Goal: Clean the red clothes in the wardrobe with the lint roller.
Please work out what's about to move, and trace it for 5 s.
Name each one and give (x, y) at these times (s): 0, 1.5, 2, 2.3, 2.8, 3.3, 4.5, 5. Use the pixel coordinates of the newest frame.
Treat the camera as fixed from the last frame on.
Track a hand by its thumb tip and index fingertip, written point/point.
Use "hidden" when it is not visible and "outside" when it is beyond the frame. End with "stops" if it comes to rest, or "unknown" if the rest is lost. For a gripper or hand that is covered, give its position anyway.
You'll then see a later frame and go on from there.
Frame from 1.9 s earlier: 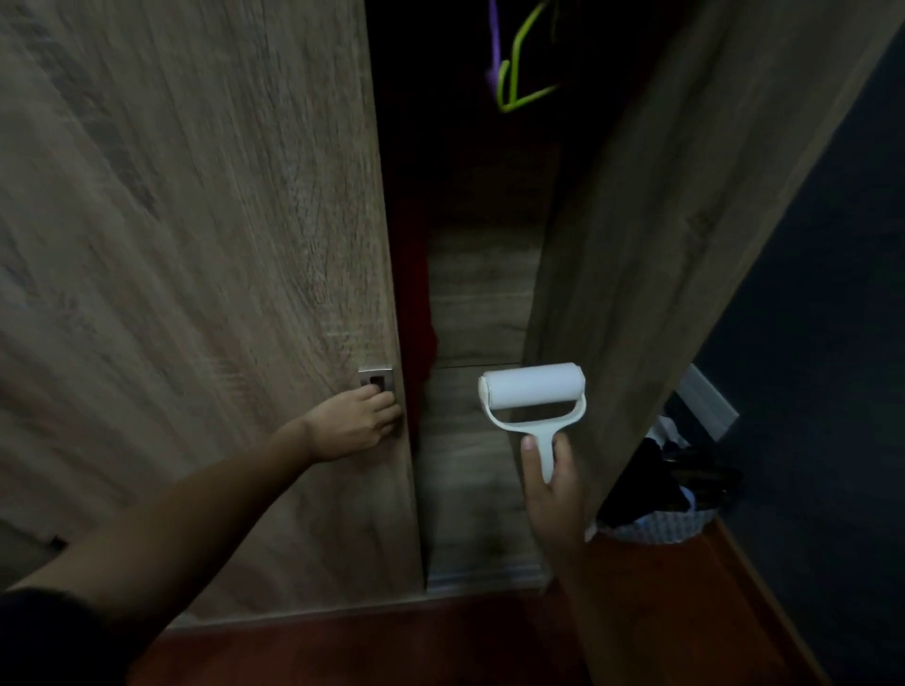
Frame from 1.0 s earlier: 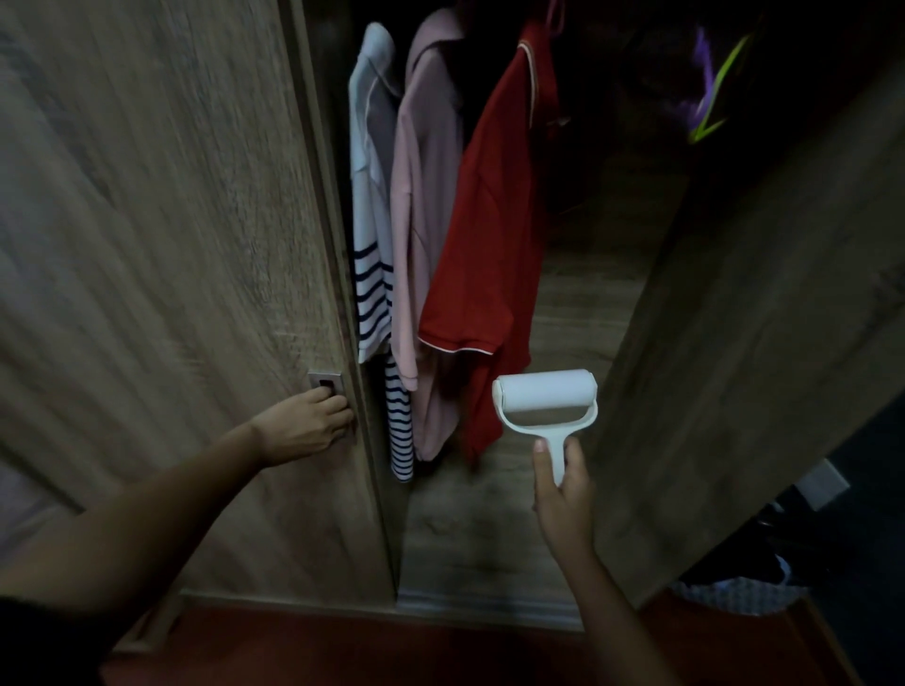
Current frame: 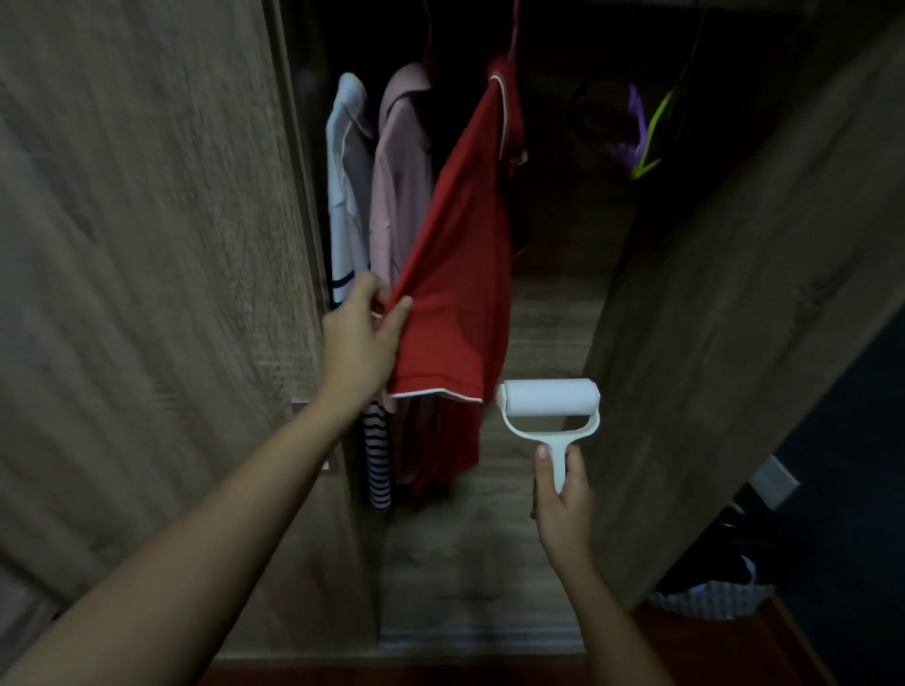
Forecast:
white lint roller: (550, 413) (375, 339) (386, 333) (412, 204) (392, 323) (401, 369) (455, 229) (461, 221)
red polo shirt with white trim: (455, 283) (390, 266) (396, 263) (385, 263) (391, 257) (396, 252) (395, 246) (396, 241)
left hand: (394, 294)/(381, 299) (253, 217)/(250, 243) (252, 220)/(247, 249) (253, 220)/(248, 252) (252, 223)/(252, 249) (247, 221)/(245, 245) (243, 223)/(237, 252) (250, 217)/(239, 250)
right hand: (540, 446)/(534, 446) (393, 362)/(379, 378) (404, 353)/(390, 380) (432, 225)/(422, 245) (412, 325)/(408, 345) (409, 382)/(409, 394) (465, 254)/(459, 255) (477, 231)/(470, 245)

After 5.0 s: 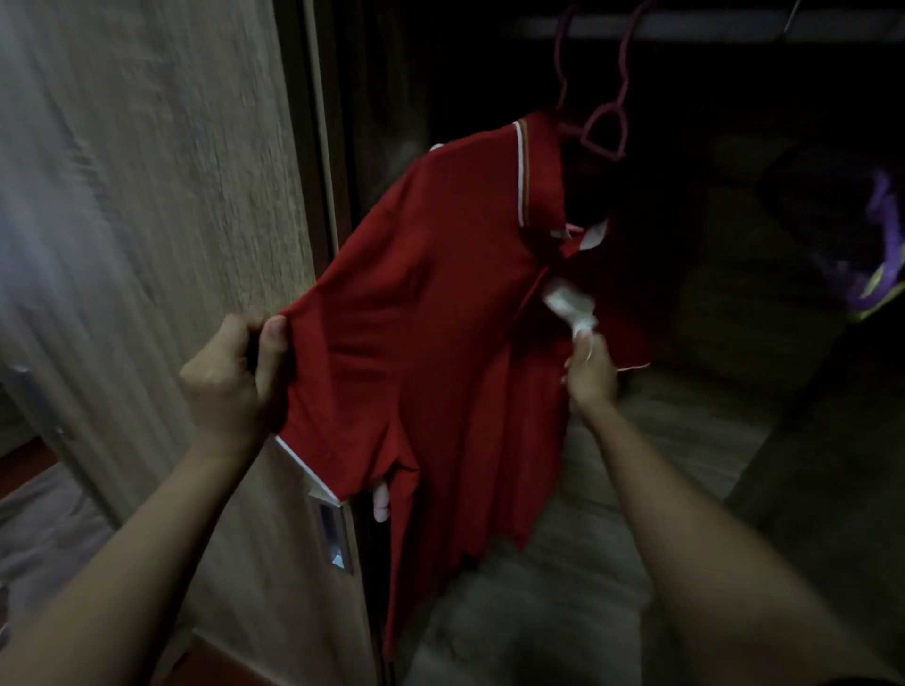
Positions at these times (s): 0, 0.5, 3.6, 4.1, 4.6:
white lint roller: (571, 307) (494, 450) (468, 512) (476, 307) (474, 544)
red polo shirt with white trim: (452, 347) (456, 347) (456, 359) (434, 381) (383, 425)
left hand: (267, 312)/(268, 336) (268, 313)/(267, 337) (267, 316)/(268, 342) (267, 316)/(268, 339) (278, 326)/(279, 353)
right hand: (588, 325)/(579, 337) (501, 467)/(500, 477) (488, 478)/(488, 486) (508, 345)/(504, 343) (511, 556)/(513, 547)

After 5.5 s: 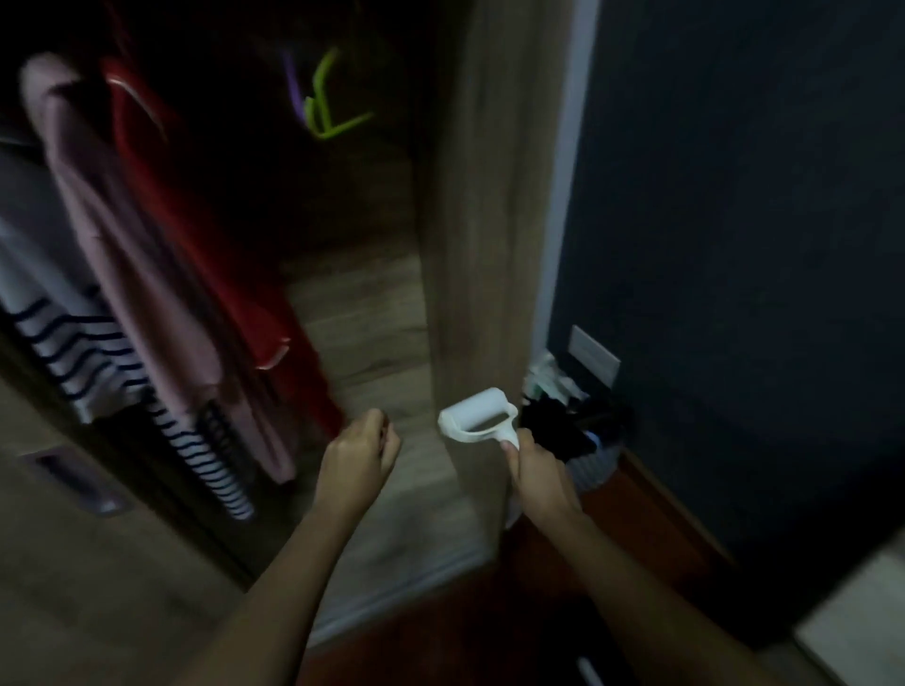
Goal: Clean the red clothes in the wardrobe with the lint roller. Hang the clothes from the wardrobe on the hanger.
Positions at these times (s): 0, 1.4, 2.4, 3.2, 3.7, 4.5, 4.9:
white lint roller: (479, 419) outside hidden hidden hidden hidden hidden
left hand: (391, 426)/(381, 437) outside (486, 122)/(433, 65) outside outside outside outside
right hand: (502, 438)/(511, 442) outside (521, 114)/(520, 94) outside outside outside outside

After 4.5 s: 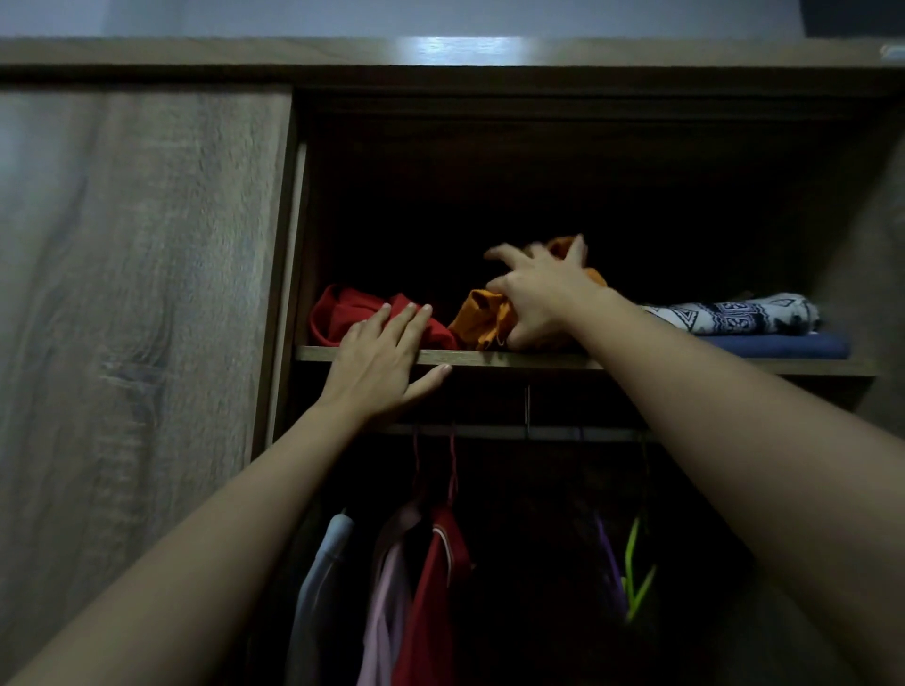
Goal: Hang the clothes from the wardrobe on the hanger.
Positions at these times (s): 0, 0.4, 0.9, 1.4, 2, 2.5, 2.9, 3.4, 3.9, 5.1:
orange T-shirt: (509, 311) (516, 309) (615, 232) outside outside outside outside outside outside outside
left hand: (447, 362)/(419, 308) (446, 363)/(418, 313) (454, 290)/(400, 237) (701, 646)/(695, 625) outside outside (594, 665)/outside (619, 684)/outside outside (712, 623)/(669, 610)
right hand: (510, 337)/(490, 288) (513, 317)/(485, 283) (656, 163)/(648, 128) (757, 685)/(718, 567) outside outside outside outside (674, 607)/(683, 657) outside

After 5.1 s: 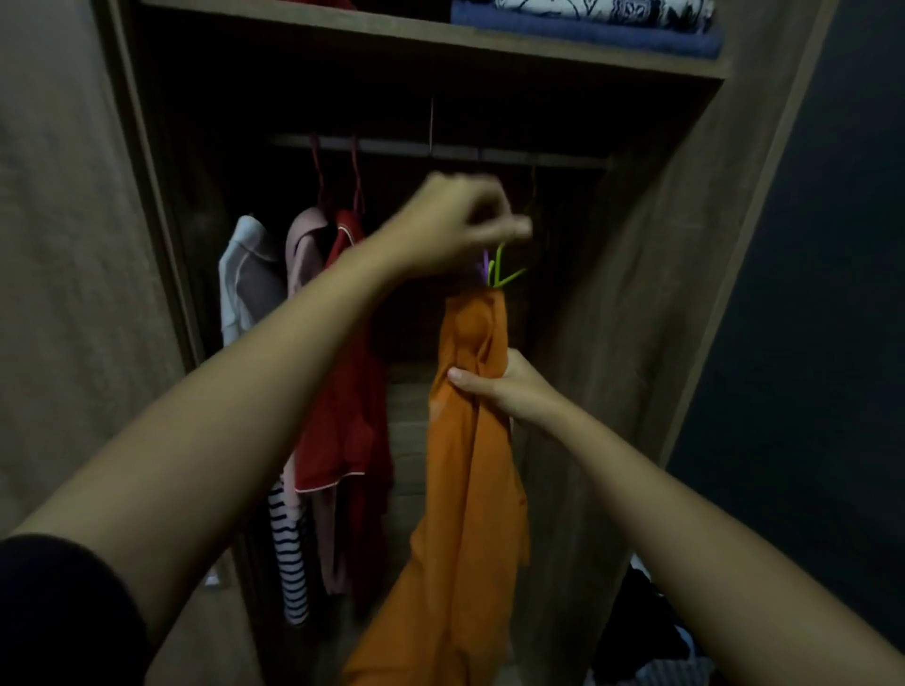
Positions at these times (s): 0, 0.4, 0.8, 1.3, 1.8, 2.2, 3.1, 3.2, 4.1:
orange T-shirt: (464, 502) (440, 504) (464, 497) (458, 514) (468, 511) (479, 500) (557, 446) (549, 452) (504, 475)
purple plastic hanger: (484, 266) (484, 266) (484, 266) (484, 266) (484, 266) (484, 266) (470, 229) (469, 225) (449, 423)
left hand: (525, 232)/(502, 235) (431, 319)/(440, 327) (458, 417)/(462, 407) (434, 377)/(428, 355) (379, 410)/(416, 368) (382, 373)/(418, 357) (476, 205)/(466, 211) (464, 230)/(459, 236) (402, 455)/(399, 459)
right hand: (450, 379)/(451, 358) (439, 366)/(436, 344) (477, 329)/(479, 332) (553, 356)/(548, 353) (572, 391)/(544, 359) (575, 379)/(543, 373) (581, 313)/(560, 309) (582, 318)/(560, 312) (495, 385)/(468, 364)

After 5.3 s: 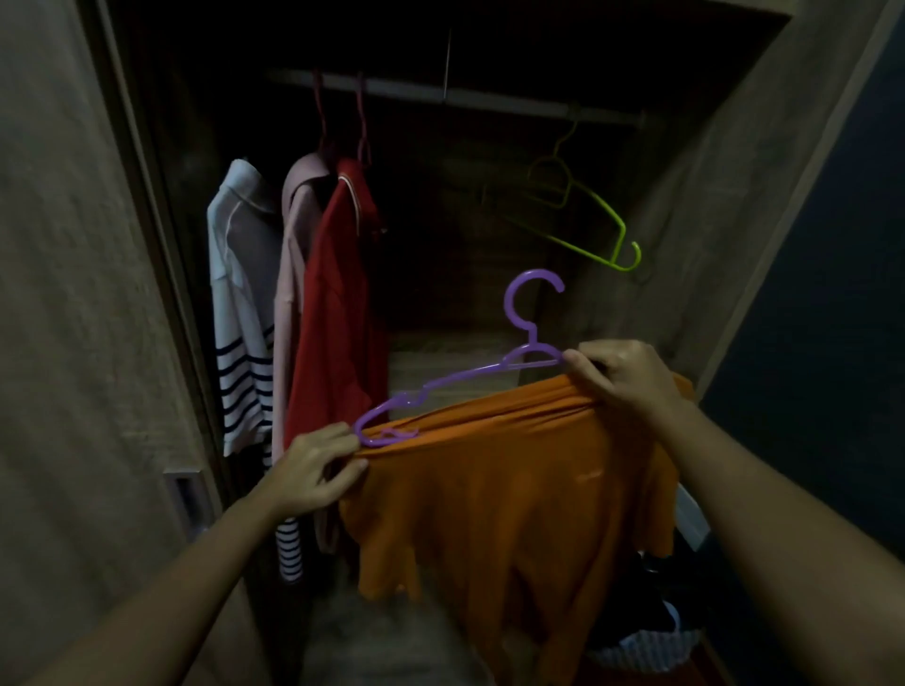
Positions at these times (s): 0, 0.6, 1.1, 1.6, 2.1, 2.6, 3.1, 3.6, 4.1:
red polo shirt with white trim: (337, 332) (337, 332) (337, 332) (337, 332) (345, 328) (373, 326) (401, 286) (392, 284) (384, 188)
orange T-shirt: (516, 509) (465, 509) (430, 479) (422, 458) (421, 424) (471, 359) (458, 306) (482, 313) (482, 313)
purple plastic hanger: (526, 361) (496, 338) (465, 305) (452, 279) (484, 239) (482, 211) (473, 140) (473, 121) hidden
left hand: (368, 447)/(357, 459) (386, 358)/(392, 370) (367, 323)/(381, 303) (379, 301)/(371, 266) (417, 230)/(377, 194) (395, 213)/(393, 197) (409, 208)/(393, 161) (413, 159)/(401, 133) outside
right hand: (572, 349)/(574, 373) (550, 324)/(544, 333) (553, 316)/(538, 327) (502, 300)/(511, 274) (426, 243)/(463, 253) (466, 239)/(475, 210) (465, 151)/(463, 171) (467, 133)/(473, 128) outside

